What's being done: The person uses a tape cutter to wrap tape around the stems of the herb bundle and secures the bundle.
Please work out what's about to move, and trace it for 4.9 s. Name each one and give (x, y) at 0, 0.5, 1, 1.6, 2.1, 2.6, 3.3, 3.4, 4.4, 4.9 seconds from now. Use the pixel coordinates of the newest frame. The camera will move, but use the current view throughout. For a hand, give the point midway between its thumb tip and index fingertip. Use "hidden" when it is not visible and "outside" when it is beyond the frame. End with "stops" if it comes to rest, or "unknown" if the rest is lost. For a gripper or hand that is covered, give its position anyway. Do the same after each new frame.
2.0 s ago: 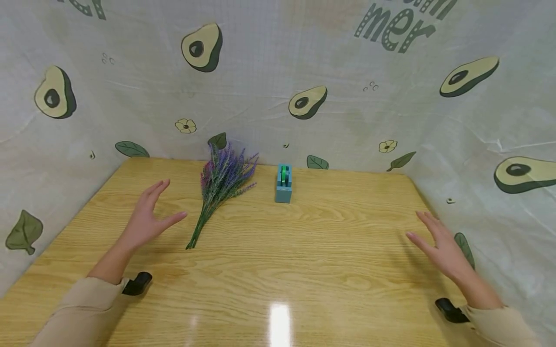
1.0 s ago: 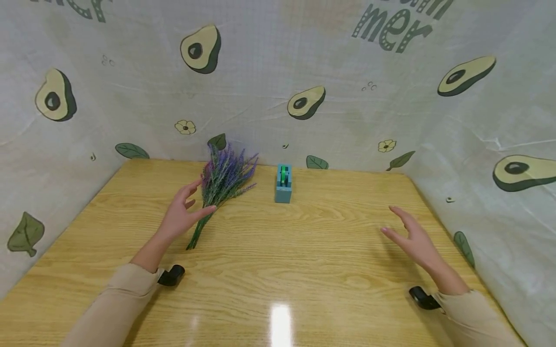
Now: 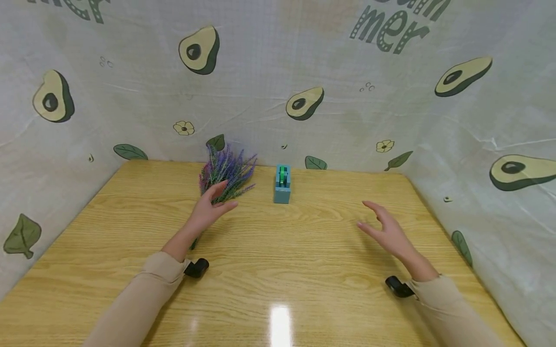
left hand: (230, 192) (240, 190) (248, 190) (256, 189) (267, 189) (273, 185) (280, 184) stops
right hand: (364, 214) (354, 210) (346, 207) (335, 204) (320, 202) (307, 200) (296, 193) (295, 192) (282, 188) (281, 186)

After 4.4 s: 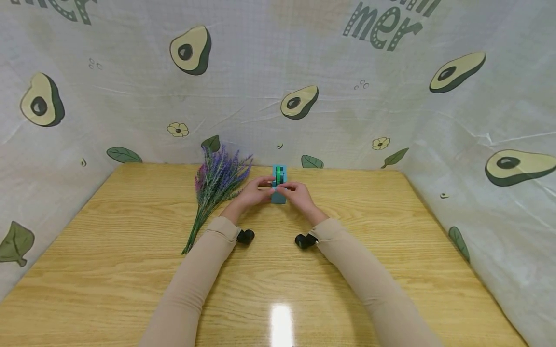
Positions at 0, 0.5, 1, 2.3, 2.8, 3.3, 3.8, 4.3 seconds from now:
strip of clear tape: hidden hidden (280, 182) (281, 194) (281, 199) (282, 205) (281, 211) (281, 218)
right hand: (278, 188) (278, 186) (281, 184) (281, 208) (282, 218) (283, 231) (283, 243) (283, 258)

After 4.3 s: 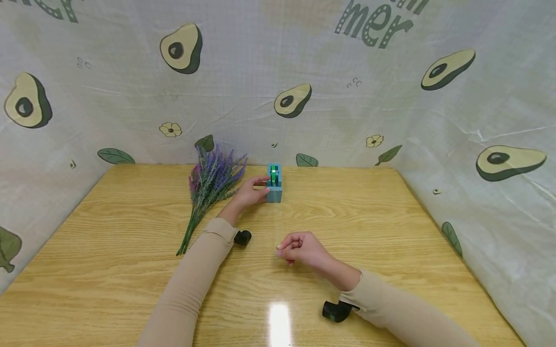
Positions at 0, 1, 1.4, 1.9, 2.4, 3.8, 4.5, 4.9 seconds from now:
left hand: (271, 184) (264, 184) (243, 184) (215, 187) (191, 199) (183, 242) (180, 234) (181, 233)
right hand: (278, 257) (279, 270) stops

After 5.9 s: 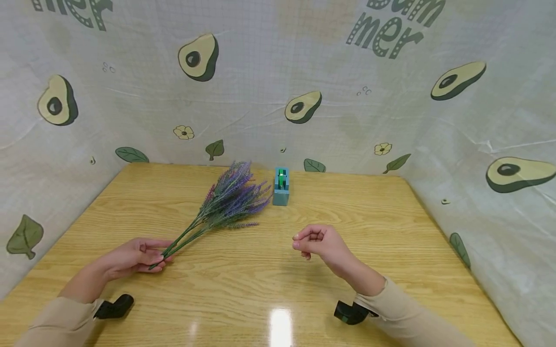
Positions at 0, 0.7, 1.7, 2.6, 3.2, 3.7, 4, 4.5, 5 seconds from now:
purple lavender bundle: (219, 213) (232, 227) (296, 239) (344, 223) (341, 229) (341, 234) (343, 239) stops
strip of clear tape: (288, 212) (293, 189) (291, 182) (289, 199) (285, 215) (285, 222) (285, 225) stops
left hand: (162, 253) (168, 264) (236, 253) (273, 238) (275, 241) (277, 244) stops
right hand: (296, 247) (305, 200) (304, 189) (298, 219) (291, 247) (288, 262) (287, 268) (284, 273) (284, 267)

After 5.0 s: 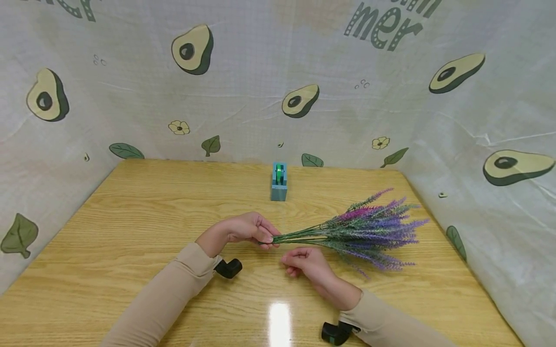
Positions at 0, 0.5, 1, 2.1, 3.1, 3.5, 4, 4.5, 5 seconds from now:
right hand: (282, 262) (283, 270) (291, 266) (302, 246) stops

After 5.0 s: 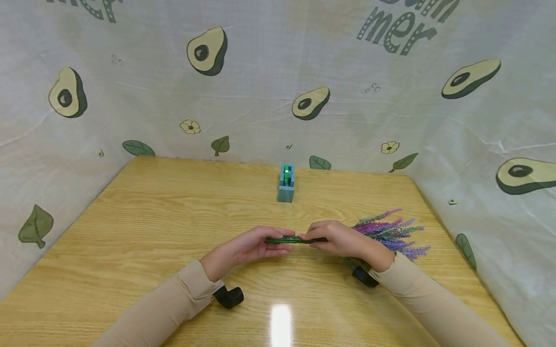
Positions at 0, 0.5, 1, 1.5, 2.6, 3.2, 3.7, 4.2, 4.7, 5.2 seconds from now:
right hand: (307, 246) (307, 246) (307, 244) (306, 242) (304, 242) (305, 240) (309, 242) (304, 236) (302, 237) (300, 234)

